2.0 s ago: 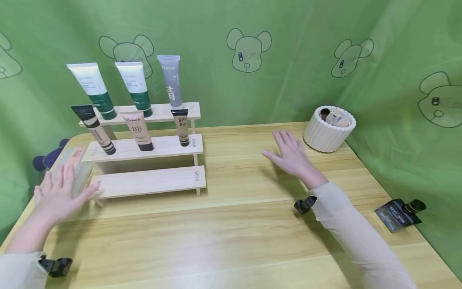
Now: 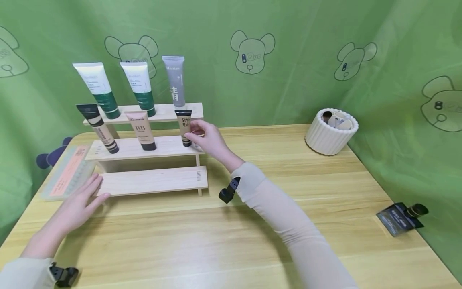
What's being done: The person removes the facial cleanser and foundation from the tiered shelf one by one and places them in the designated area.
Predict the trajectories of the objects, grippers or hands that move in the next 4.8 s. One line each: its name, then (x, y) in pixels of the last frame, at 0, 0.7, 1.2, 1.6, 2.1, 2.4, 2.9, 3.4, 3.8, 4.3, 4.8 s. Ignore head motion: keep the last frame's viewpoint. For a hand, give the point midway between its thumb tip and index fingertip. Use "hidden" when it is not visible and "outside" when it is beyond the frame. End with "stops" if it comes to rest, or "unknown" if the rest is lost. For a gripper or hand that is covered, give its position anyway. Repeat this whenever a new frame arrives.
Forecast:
small beige foundation tube with black cap: (185, 128) (206, 130) (232, 145) (235, 154) (233, 158) stops
right hand: (199, 131) (219, 133) (244, 148) (247, 156) (245, 158) (247, 158) (248, 158) (252, 155) (249, 137) (214, 127) (179, 130)

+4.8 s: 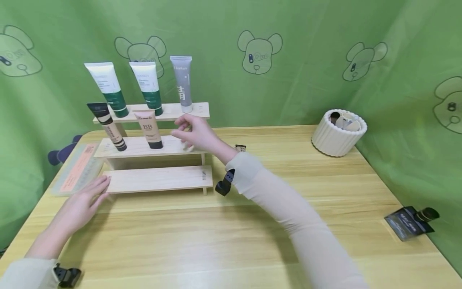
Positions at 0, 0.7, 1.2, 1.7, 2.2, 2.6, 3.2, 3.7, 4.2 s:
pink BB cream tube: (149, 129) (149, 129) (150, 130) (176, 128) (226, 130) (253, 143) (262, 157) stops
right hand: (186, 129) (167, 129) (168, 131) (192, 130) (240, 134) (267, 145) (276, 156) (277, 157) (281, 157)

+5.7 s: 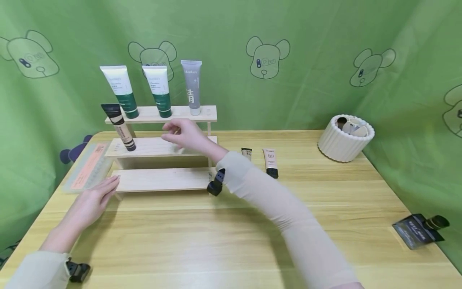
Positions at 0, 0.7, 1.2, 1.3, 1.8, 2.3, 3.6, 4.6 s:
black and beige striped foundation tube: (120, 128) (120, 127) (120, 128) (120, 128) (127, 128) (168, 127) (293, 149) (298, 163)
right hand: (175, 134) (140, 132) (135, 131) (135, 131) (142, 131) (181, 132) (302, 150) (308, 161)

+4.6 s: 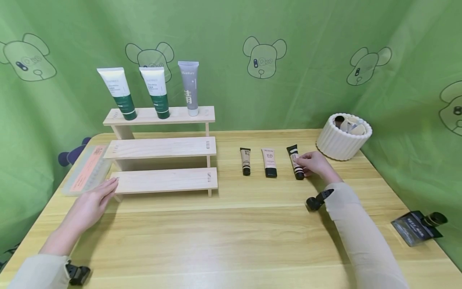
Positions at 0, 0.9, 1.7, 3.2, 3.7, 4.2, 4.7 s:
gray facial cleanser tube: (191, 88) (191, 88) (191, 88) (191, 88) (191, 88) (197, 91) (223, 108)
right hand: (306, 160) (309, 160) (309, 151) (207, 88) (205, 88) (212, 90) (236, 109)

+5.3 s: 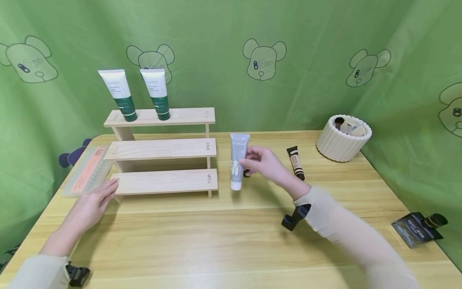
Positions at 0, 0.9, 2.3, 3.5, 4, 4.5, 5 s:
gray facial cleanser tube: (238, 161) (248, 205) (249, 208) stops
right hand: (252, 159) (261, 196) (264, 197) (231, 130) (194, 101) (174, 95) (175, 94)

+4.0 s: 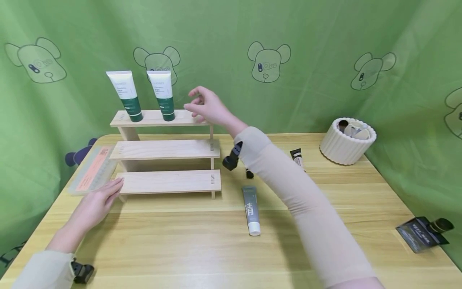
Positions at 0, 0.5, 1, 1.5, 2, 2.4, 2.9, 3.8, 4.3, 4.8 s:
white and green facial cleanser tube: (163, 96) (164, 96) (163, 96) (172, 96) (204, 114) (235, 152) (262, 188) (279, 211) stops
right hand: (199, 102) (180, 96) (180, 95) (189, 96) (220, 115) (250, 151) (276, 186) (292, 207) stops

